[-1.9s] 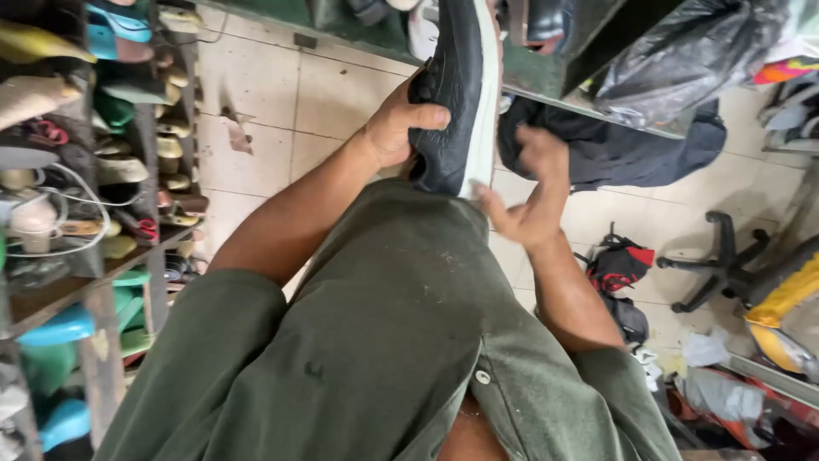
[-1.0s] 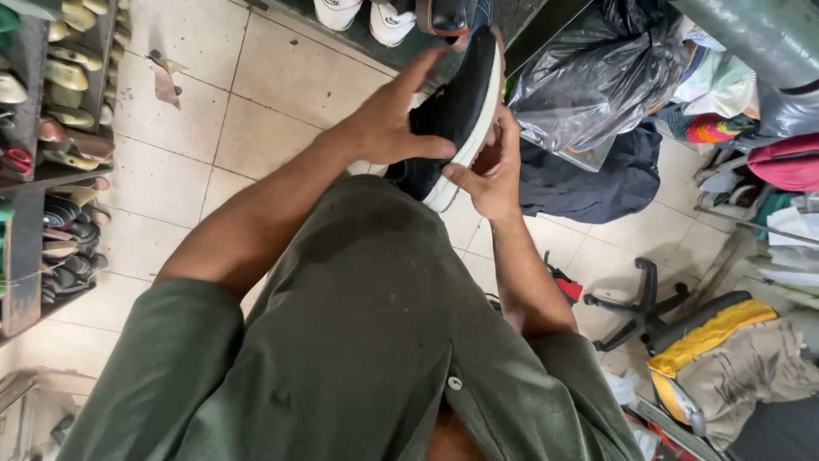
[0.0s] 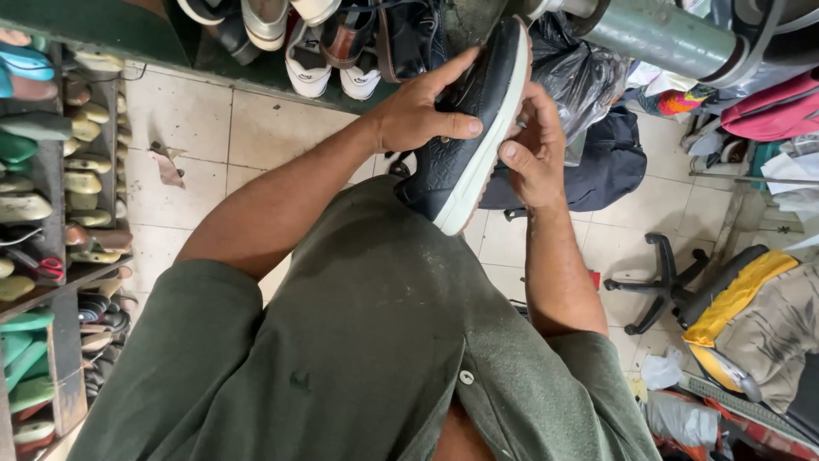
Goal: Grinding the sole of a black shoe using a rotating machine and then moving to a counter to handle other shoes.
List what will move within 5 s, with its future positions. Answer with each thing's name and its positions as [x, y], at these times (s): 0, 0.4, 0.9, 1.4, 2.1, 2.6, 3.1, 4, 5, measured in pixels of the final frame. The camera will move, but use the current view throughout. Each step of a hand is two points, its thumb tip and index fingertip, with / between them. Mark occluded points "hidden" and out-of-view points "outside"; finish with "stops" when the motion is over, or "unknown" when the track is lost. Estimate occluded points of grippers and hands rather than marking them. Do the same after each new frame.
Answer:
right hand: [506, 147]/[516, 85] [511, 144]/[519, 82] [512, 143]/[519, 79] [517, 145]/[522, 79] [522, 149]/[527, 81] [521, 149]/[527, 82] [524, 151]/[528, 80] [524, 152]/[528, 82] [529, 144]/[526, 78]

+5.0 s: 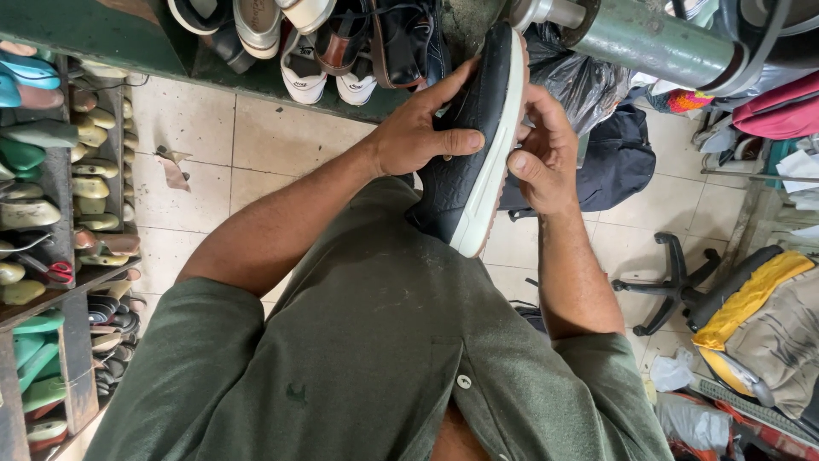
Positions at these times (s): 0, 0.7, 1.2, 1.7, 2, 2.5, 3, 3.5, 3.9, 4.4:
left hand: [478, 136]/[477, 58] [481, 131]/[479, 55] [481, 127]/[479, 54] [483, 119]/[481, 51] [483, 115]/[482, 49] [485, 107]/[489, 45] [485, 98]/[494, 47] [485, 90]/[496, 44] [486, 83]/[501, 49] [488, 74]/[501, 50]
right hand: [515, 160]/[514, 92] [521, 153]/[516, 86] [525, 152]/[520, 82] [527, 149]/[518, 80] [529, 146]/[521, 75] [526, 143]/[520, 72] [527, 132]/[520, 69] [527, 125]/[519, 65] [527, 116]/[518, 62] [528, 108]/[518, 56]

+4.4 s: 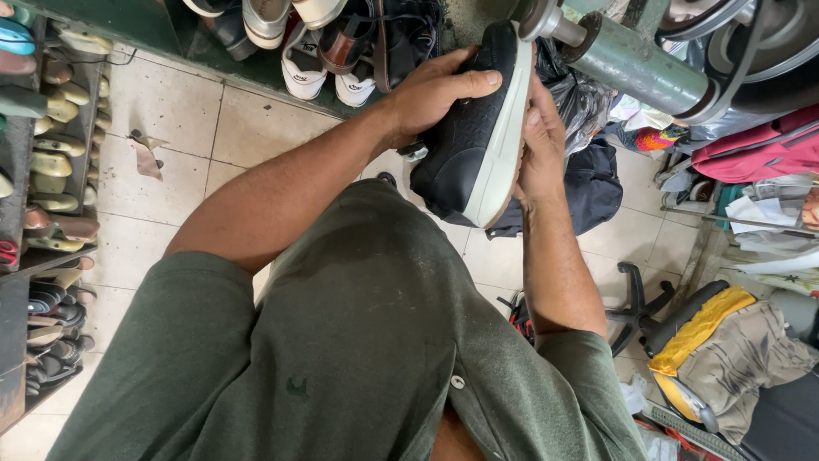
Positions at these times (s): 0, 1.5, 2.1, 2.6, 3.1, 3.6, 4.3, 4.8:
black sneaker with white sole: [481, 128] [488, 112] [492, 102] [460, 127] [463, 139] [468, 140] [470, 135] [471, 132]
left hand: [498, 78]/[507, 61] [501, 50]/[509, 63] [502, 40]/[517, 59] [464, 126]/[466, 60] [460, 146]/[462, 78] [469, 140]/[479, 77] [477, 124]/[487, 72] [482, 108]/[494, 73]
right hand: [531, 114]/[523, 68] [527, 99]/[515, 54] [523, 98]/[511, 49] [484, 157]/[498, 89] [484, 177]/[504, 107] [494, 173]/[510, 106] [506, 160]/[515, 97] [512, 145]/[513, 90]

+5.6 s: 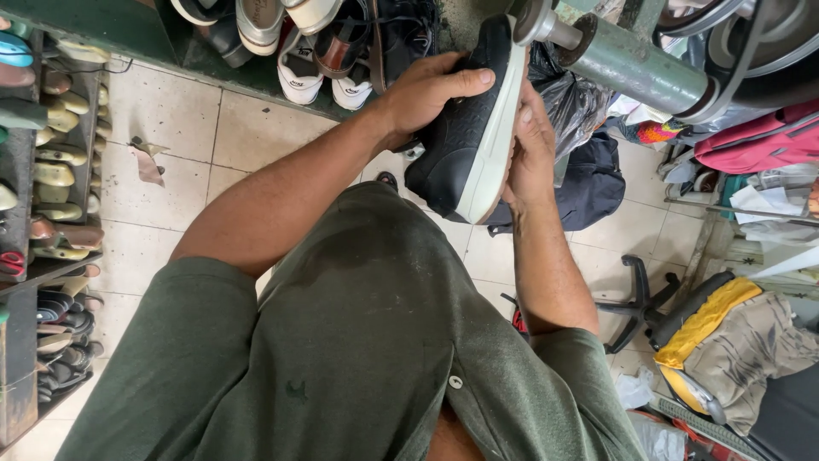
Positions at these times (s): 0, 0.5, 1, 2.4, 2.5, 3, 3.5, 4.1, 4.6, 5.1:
black sneaker with white sole: [475, 123] [484, 108] [473, 131] [468, 143] [468, 142] [470, 138] [471, 145] [471, 151] [473, 142] [476, 132]
left hand: [489, 77]/[495, 81] [495, 52]/[504, 67] [488, 94]/[495, 74] [471, 137]/[468, 73] [470, 137]/[468, 73] [480, 119]/[489, 70] [478, 129]/[486, 76] [476, 140]/[487, 80] [482, 119]/[490, 75] [487, 95]/[496, 75]
right hand: [525, 113]/[511, 73] [533, 84]/[507, 55] [519, 132]/[511, 83] [499, 172]/[513, 105] [502, 171]/[512, 103] [508, 156]/[511, 95] [507, 166]/[513, 102] [507, 177]/[516, 108] [514, 156]/[514, 96] [523, 131]/[515, 84]

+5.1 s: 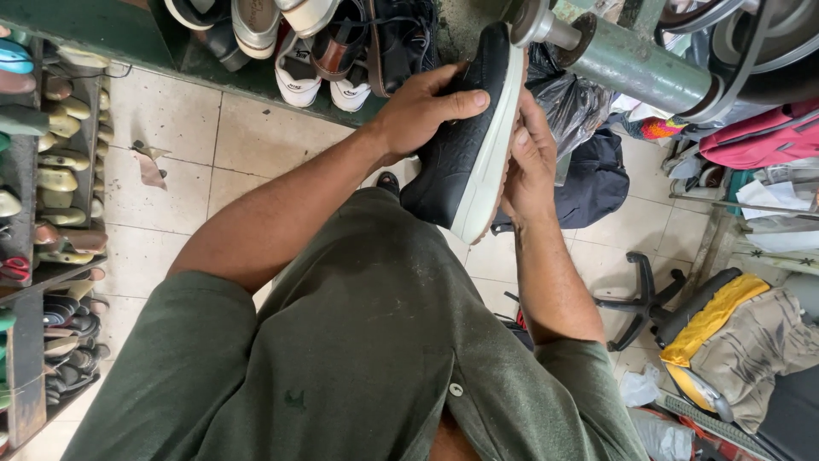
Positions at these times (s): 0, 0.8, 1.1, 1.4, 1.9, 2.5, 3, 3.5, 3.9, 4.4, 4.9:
black sneaker with white sole: [473, 136] [472, 143] [475, 129] [475, 125] [474, 154] [479, 119] [483, 113] [438, 154] [389, 165] [409, 153] [441, 121]
left hand: [483, 100]/[493, 78] [483, 106]/[490, 76] [486, 80]/[494, 77] [488, 74]/[495, 75] [483, 111]/[493, 85] [491, 60]/[501, 75] [492, 48]/[504, 66] [449, 129]/[450, 100] [397, 141]/[403, 123] [398, 138]/[408, 115] [422, 156]/[437, 102]
right hand: [520, 135]/[512, 87] [520, 145]/[514, 95] [525, 116]/[508, 76] [525, 111]/[511, 67] [524, 152]/[514, 96] [527, 106]/[506, 68] [527, 99]/[504, 63] [479, 161]/[469, 116] [394, 216]/[429, 153] [400, 202]/[455, 145] [438, 175]/[485, 125]

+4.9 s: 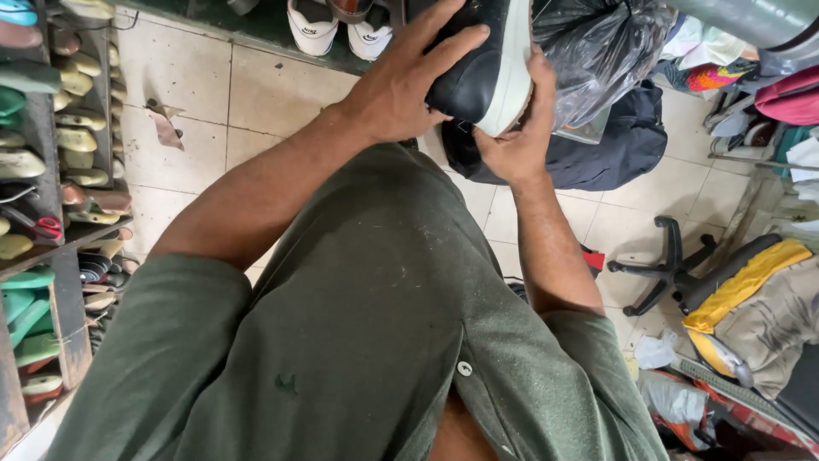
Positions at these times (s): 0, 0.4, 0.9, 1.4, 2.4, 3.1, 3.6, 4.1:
black sneaker with white sole: [484, 58] [505, 28] outside outside stops
left hand: [458, 102]/[481, 32] [483, 72]/[499, 1] [497, 60]/outside [499, 61]/outside [497, 55]/outside [503, 47]/outside [501, 49]/outside [504, 42]/outside
right hand: [478, 122]/[536, 60] [500, 99]/[568, 27] [530, 65]/outside [531, 58]/outside [536, 57]/outside [527, 56]/outside [526, 52]/outside [524, 50]/outside

